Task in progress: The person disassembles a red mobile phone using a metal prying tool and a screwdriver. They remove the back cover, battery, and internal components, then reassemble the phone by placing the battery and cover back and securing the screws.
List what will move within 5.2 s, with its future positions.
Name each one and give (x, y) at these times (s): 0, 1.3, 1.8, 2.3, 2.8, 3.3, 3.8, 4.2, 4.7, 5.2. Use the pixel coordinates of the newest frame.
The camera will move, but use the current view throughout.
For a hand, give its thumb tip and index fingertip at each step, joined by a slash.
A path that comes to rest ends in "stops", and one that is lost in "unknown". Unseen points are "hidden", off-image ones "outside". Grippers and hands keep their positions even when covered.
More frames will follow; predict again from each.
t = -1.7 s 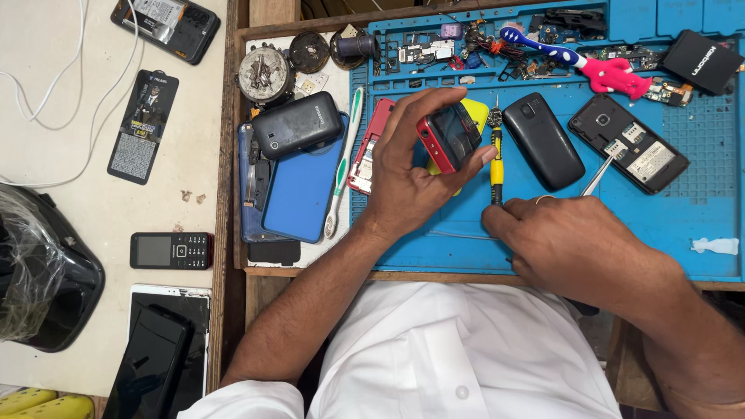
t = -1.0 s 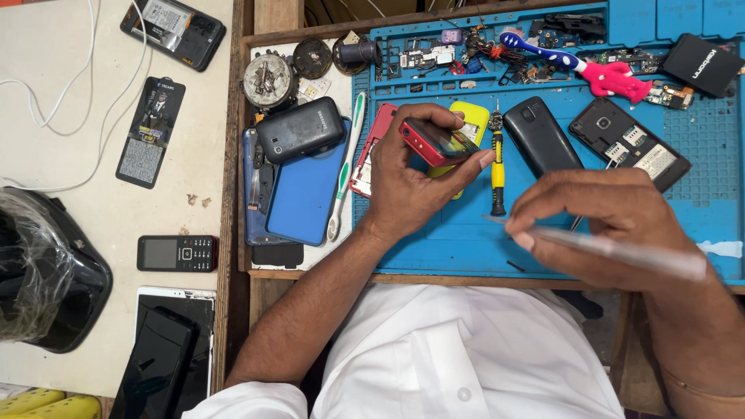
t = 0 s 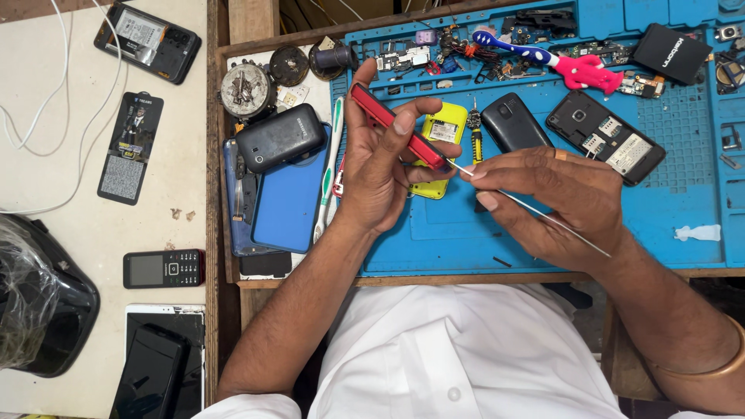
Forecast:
red and black keypad phone: (397, 126) (428, 159) (427, 155) (435, 162) (431, 161) (434, 157) (437, 148) (407, 145) (417, 152) (426, 154)
flat metal prying tool: (530, 208) (548, 224) (537, 218) (542, 215) (541, 222) (532, 229) (558, 200) (537, 190) (497, 204) (500, 199)
left hand: (402, 118)/(373, 63) (471, 177)/(437, 109) (464, 173)/(435, 115) (462, 181)/(442, 124) (461, 176)/(442, 120) (462, 172)/(437, 123) (464, 167)/(439, 111) (427, 134)/(398, 74) (402, 141)/(424, 80) (430, 148)/(432, 90)
right hand: (479, 196)/(482, 180) (493, 201)/(494, 184) (485, 197)/(489, 183) (489, 196)/(493, 182) (485, 199)/(489, 185) (486, 186)/(484, 175) (499, 168)/(506, 155) (482, 170)/(481, 150) (443, 223)/(455, 172) (445, 214)/(460, 162)

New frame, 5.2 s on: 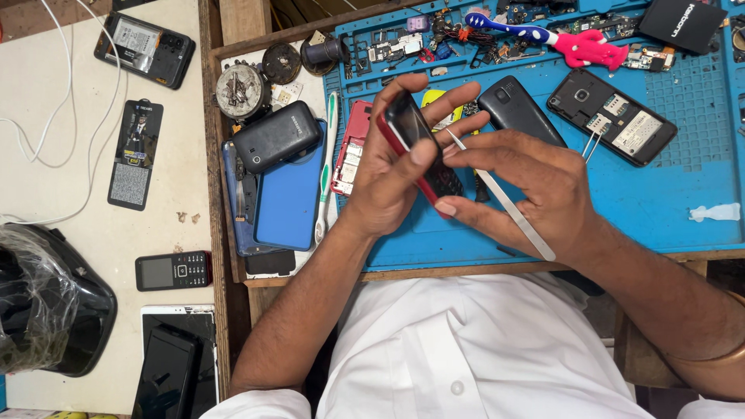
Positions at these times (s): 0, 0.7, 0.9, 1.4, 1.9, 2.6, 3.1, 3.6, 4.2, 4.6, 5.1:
red and black keypad phone: (420, 152) (432, 147) (450, 135) (482, 142) (417, 146) (435, 164) (443, 161) (439, 153) (448, 153) (457, 144) (425, 160)
flat metal prying tool: (501, 196) (500, 210) (524, 200) (559, 203) (507, 210) (512, 190) (523, 182) (520, 186) (538, 195) (547, 171) (544, 170)
left hand: (423, 147)/(424, 86) (472, 176)/(438, 108) (473, 178)/(435, 114) (501, 191)/(466, 117) (461, 162)/(421, 84) (484, 215)/(434, 85) (474, 192)/(447, 96) (480, 185)/(444, 100) (487, 182)/(454, 92) (487, 171)/(451, 113) (411, 138)/(406, 102)
right hand: (444, 213)/(457, 159) (461, 196)/(461, 160) (480, 180)/(472, 166) (522, 179)/(515, 161) (457, 178)/(453, 150) (456, 186)/(454, 159) (471, 181)/(472, 162) (465, 177)/(463, 156) (479, 156)/(473, 155) (489, 131)/(480, 135) (493, 144)/(474, 140)

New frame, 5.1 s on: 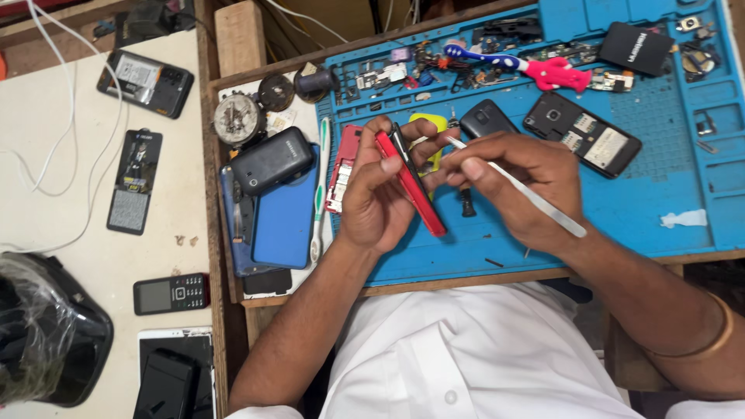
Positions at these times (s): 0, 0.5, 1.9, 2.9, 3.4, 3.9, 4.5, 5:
red and black keypad phone: (410, 180) (385, 192) (419, 178) (432, 170) (433, 174) (473, 136) (478, 124) (474, 127)
flat metal prying tool: (517, 186) (459, 214) (481, 184) (481, 192) (488, 186) (531, 150) (530, 155) (521, 163)
left hand: (396, 161)/(391, 129) (363, 148)/(375, 138) (420, 155)/(410, 121) (421, 169)/(415, 137) (410, 164)/(413, 140) (457, 189)/(446, 128) (446, 174)/(449, 129) (437, 169)/(440, 129)
right hand: (470, 165)/(454, 161) (416, 230)/(405, 183) (432, 203)/(439, 138) (435, 205)/(436, 154) (439, 198)/(436, 150) (480, 146)/(473, 121) (474, 157)/(474, 123) (469, 152)/(470, 121)

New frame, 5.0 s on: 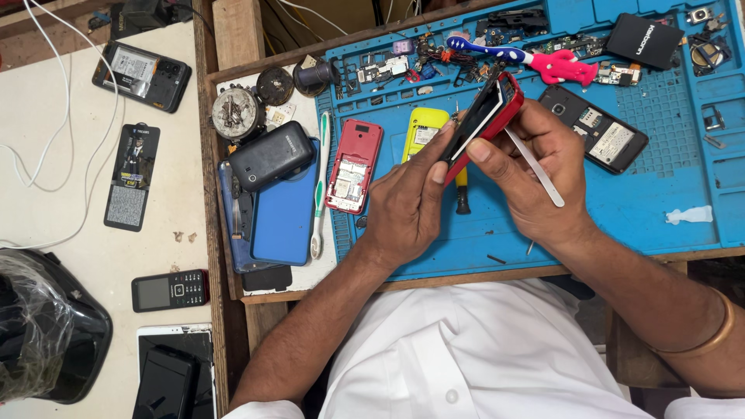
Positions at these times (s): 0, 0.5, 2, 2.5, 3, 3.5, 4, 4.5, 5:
red and black keypad phone: (481, 122) (478, 123) (499, 132) (498, 143) (477, 132) (456, 144) (452, 148) (466, 149) (470, 160)
flat metal prying tool: (530, 159) (529, 158) (565, 154) (568, 158) (566, 156) (533, 176) (525, 164) (545, 155) (538, 152)
left hand: (442, 165)/(446, 124) (441, 163)/(447, 124) (443, 163)/(480, 151) (449, 172)/(486, 163) (440, 163)/(462, 136) (476, 200)/(445, 117) (467, 193)/(445, 118) (476, 203)/(455, 124) (472, 195)/(463, 129)
right hand: (476, 149)/(477, 115) (476, 149)/(475, 118) (490, 130)/(498, 109) (498, 138)/(498, 120) (504, 122)/(498, 125) (468, 168)/(481, 138) (473, 155)/(475, 128) (497, 145)/(497, 111) (496, 135)/(482, 107)

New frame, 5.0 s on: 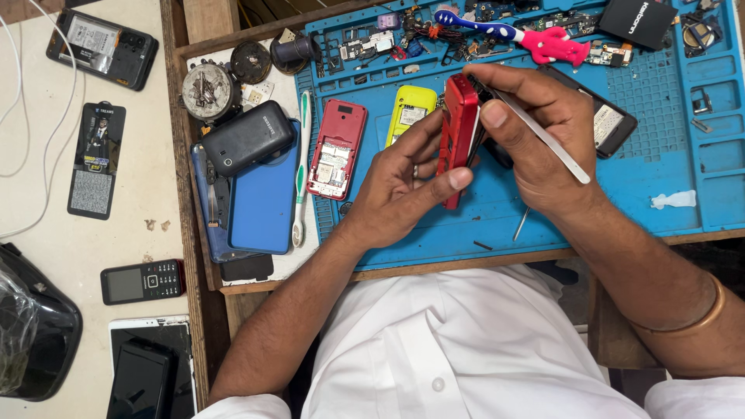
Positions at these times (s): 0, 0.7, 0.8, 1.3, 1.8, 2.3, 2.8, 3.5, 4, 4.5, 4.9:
red and black keypad phone: (461, 137) (447, 140) (438, 136) (384, 117) (390, 124) (390, 112) (387, 117) (369, 114) (369, 111) (356, 113) (362, 115)
flat metal prying tool: (534, 128) (510, 147) (509, 144) (489, 172) (501, 185) (503, 188) (496, 189) (484, 205) (480, 201) (489, 180) (500, 170)
left hand: (463, 175)/(453, 103) (459, 165)/(448, 105) (449, 152)/(444, 99) (388, 113)/(393, 75) (405, 132)/(385, 87) (425, 138)/(387, 78) (411, 132)/(389, 86) (383, 119)/(366, 78) (400, 126)/(367, 93) (387, 120)/(358, 95) (362, 112)/(350, 70)
right hand: (491, 109)/(475, 79) (456, 135)/(460, 79) (463, 133)/(461, 80) (453, 162)/(442, 123) (442, 168)/(434, 141) (442, 160)/(449, 145) (433, 163)/(440, 145) (424, 167)/(434, 154) (428, 165)/(437, 153) (421, 154)/(425, 142) (421, 160)/(422, 143)

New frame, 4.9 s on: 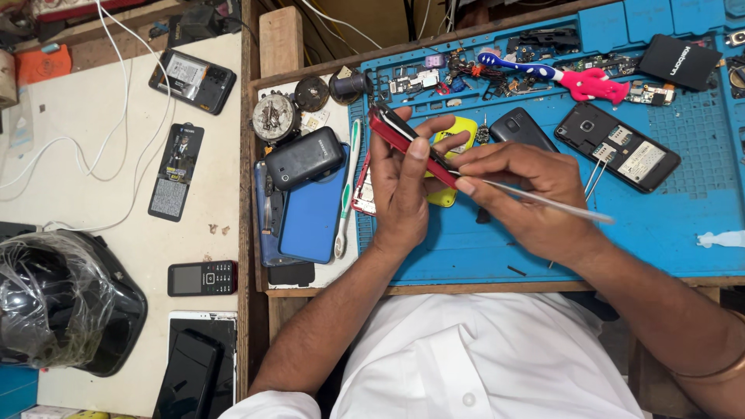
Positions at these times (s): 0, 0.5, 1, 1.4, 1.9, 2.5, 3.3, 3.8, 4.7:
flat metal prying tool: (536, 198) (536, 204) (527, 205) (529, 190) (504, 229) (550, 187) (528, 213) (538, 182) (524, 213)
left hand: (415, 144)/(407, 111) (412, 142)/(405, 113) (432, 148)/(410, 121) (431, 150)/(403, 116) (449, 161)/(418, 124) (411, 142)/(409, 110) (434, 156)/(411, 115) (440, 159)/(416, 113) (421, 151)/(395, 115)
right hand: (464, 186)/(465, 172) (472, 193)/(469, 174) (470, 188)/(471, 172) (468, 182)/(464, 163) (474, 193)/(466, 181) (500, 171)/(472, 171) (467, 195)/(472, 178) (478, 184)/(476, 172) (470, 192)/(475, 180)

